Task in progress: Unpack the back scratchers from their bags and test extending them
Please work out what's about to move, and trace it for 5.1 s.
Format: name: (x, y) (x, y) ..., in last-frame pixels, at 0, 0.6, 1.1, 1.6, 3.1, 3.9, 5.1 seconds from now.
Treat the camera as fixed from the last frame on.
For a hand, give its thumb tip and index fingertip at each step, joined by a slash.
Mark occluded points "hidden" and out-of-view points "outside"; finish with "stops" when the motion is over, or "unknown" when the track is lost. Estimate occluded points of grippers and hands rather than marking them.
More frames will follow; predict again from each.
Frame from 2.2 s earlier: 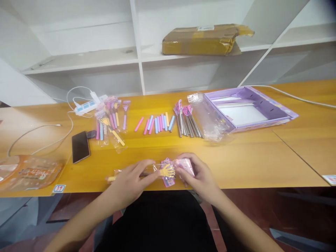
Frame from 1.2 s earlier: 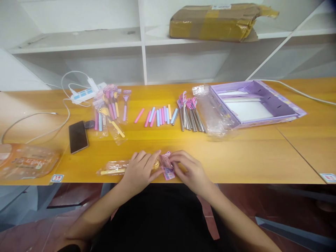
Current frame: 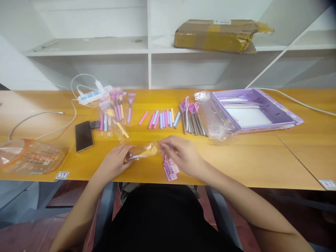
yellow back scratcher: (135, 156) (135, 148) (139, 147) (146, 152) (284, 146) (195, 120) (193, 125)
yellow handle grip: (120, 159) (126, 157) (128, 155) (134, 159) (112, 147) hidden (141, 118)
clear plastic bag: (139, 151) (207, 76) (216, 115) (216, 111) (216, 111) (216, 111) (211, 118)
left hand: (134, 158)/(135, 149) (132, 155)/(131, 158) (131, 156)/(127, 163) (136, 161)/(137, 164) (112, 150)/(109, 155) unknown
right hand: (168, 141)/(166, 144) (191, 95)/(189, 104) (212, 94)/(217, 99) (188, 137)/(187, 130) (281, 144)/(284, 164) (193, 117)/(194, 117) (205, 100)/(208, 93)

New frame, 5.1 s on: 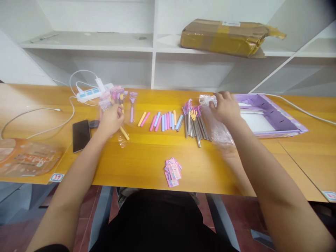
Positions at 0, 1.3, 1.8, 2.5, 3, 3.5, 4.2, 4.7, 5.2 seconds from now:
purple back scratcher: (132, 108) (135, 104) (176, 165) (155, 167) (149, 165) (146, 165) (142, 165) (140, 159) (141, 163)
purple handle grip: (132, 115) (131, 118) (127, 164) (127, 160) (129, 159) (127, 159) (123, 161) (130, 162) (129, 165)
clear plastic bag: (132, 107) (135, 104) (180, 164) (153, 166) (141, 162) (140, 163) (136, 163) (162, 151) (188, 138)
purple label card: (133, 94) (137, 92) (194, 161) (174, 167) (171, 168) (173, 167) (175, 167) stops
left hand: (121, 115)/(123, 110) (138, 103)/(134, 94) (164, 167)/(169, 153) (166, 166)/(163, 168) (168, 173)/(166, 176) (165, 169)/(164, 172) (162, 166)/(165, 158) (134, 162)/(136, 160) (136, 164)/(136, 161)
right hand: (209, 103)/(212, 96) (226, 142)/(216, 140) (183, 170)/(187, 151) (179, 166)/(180, 156) (173, 167)/(174, 168) (180, 166)/(176, 161) (172, 170)/(172, 158) (178, 145)/(180, 147) unknown

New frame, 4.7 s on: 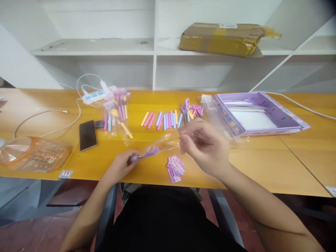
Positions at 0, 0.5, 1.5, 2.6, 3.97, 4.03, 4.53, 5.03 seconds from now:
purple back scratcher: (144, 155) (144, 159) (186, 197) (313, 128) (206, 121) stops
purple handle grip: (134, 159) (133, 161) (168, 191) (126, 120) (146, 115) stops
clear plastic bag: (164, 144) (187, 134) (224, 117) (224, 117) hidden hidden hidden hidden
yellow handle grip: (127, 131) (127, 131) (127, 131) (127, 131) (127, 131) (127, 131) (130, 128) (113, 140)
left hand: (138, 159)/(139, 157) (140, 161)/(139, 159) (168, 190)/(161, 190) (128, 123)/(126, 126) (111, 104)/(99, 100) (109, 106)/(99, 102) (117, 113)/(101, 108) (123, 121)/(123, 107)

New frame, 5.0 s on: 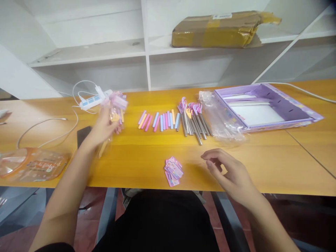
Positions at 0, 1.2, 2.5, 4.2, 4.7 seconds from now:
yellow back scratcher: (109, 132) (153, 177) (155, 169) (179, 169) (191, 191)
yellow handle grip: (103, 148) hidden (152, 191) (164, 179) (167, 189)
clear plastic bag: (109, 132) (157, 178) (156, 168) (217, 118) (217, 118)
pink label card: (120, 102) (170, 174) (174, 167) stops
left hand: (118, 126)/(117, 111) (162, 178)/(166, 178) (166, 143)/(162, 147) (167, 183)/(165, 190) (165, 190)/(157, 193)
right hand: (207, 162)/(204, 161) (178, 173)/(178, 166) (161, 141)/(162, 143) unknown

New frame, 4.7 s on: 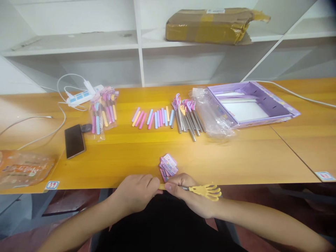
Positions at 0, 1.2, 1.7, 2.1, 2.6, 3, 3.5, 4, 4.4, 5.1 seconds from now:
yellow back scratcher: (186, 188) (205, 193) (211, 209) (257, 142) (200, 107) (188, 118) stops
yellow handle grip: (162, 187) (161, 187) (150, 205) (101, 149) (122, 118) (131, 117) stops
blue back scratcher: (97, 117) (97, 117) (97, 117) (97, 117) (97, 117) (97, 117) (108, 131) (121, 150) (137, 171) (138, 173)
blue handle grip: (98, 125) (98, 125) (98, 125) (98, 125) (98, 125) hidden hidden hidden (110, 170) (123, 161)
clear plastic bag: (97, 120) (97, 120) (97, 120) (97, 120) (97, 120) hidden hidden hidden (139, 171) (132, 168)
pink label card: hidden hidden hidden hidden hidden hidden hidden hidden (174, 170) (171, 176)
left hand: (160, 189)/(152, 191) (159, 191)/(149, 189) (143, 201)/(134, 204) (100, 156)/(102, 158) (119, 121)/(116, 115) (119, 119)/(118, 114) (111, 111)/(102, 108) unknown
right hand: (165, 185)/(183, 196) (168, 184)/(184, 196) (182, 205)/(203, 219) (246, 128)/(244, 139) (201, 116)/(207, 116) (192, 121)/(192, 122) (207, 150)/(210, 157) (203, 154)/(207, 166) (182, 173)/(182, 164) (169, 178)/(168, 181)

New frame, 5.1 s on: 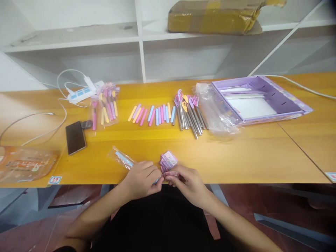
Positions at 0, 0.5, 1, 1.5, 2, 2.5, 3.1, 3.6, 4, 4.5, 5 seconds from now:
blue back scratcher: (138, 170) (134, 166) (135, 165) (118, 167) (140, 157) (142, 155) (128, 155) (135, 152) (147, 164) (178, 199) (214, 153)
blue handle grip: (122, 158) (121, 154) (123, 153) (107, 159) (128, 159) (134, 161) (121, 162) (127, 157) (136, 167) (151, 191) (118, 112)
clear plastic bag: (131, 165) (130, 161) (130, 161) (139, 173) (144, 156) (149, 145) (194, 66) (207, 95) (213, 106) stops
pink label card: (171, 174) (168, 174) (167, 174) (168, 165) stops
left hand: (161, 175)/(157, 182) (161, 174)/(163, 171) (160, 174)/(159, 174) (142, 187)/(142, 161) (136, 161)/(136, 155) (138, 163)/(135, 165) (133, 158)/(133, 160) (134, 156)/(137, 157) (142, 169)/(144, 168) (152, 191)/(143, 190) (120, 114)/(121, 112)
right hand: (168, 176)/(167, 178) (176, 177)/(168, 181) (175, 174)/(172, 175) (159, 179)/(163, 166) (162, 146)/(152, 149) (159, 131)/(154, 135) (189, 80)/(184, 74) unknown

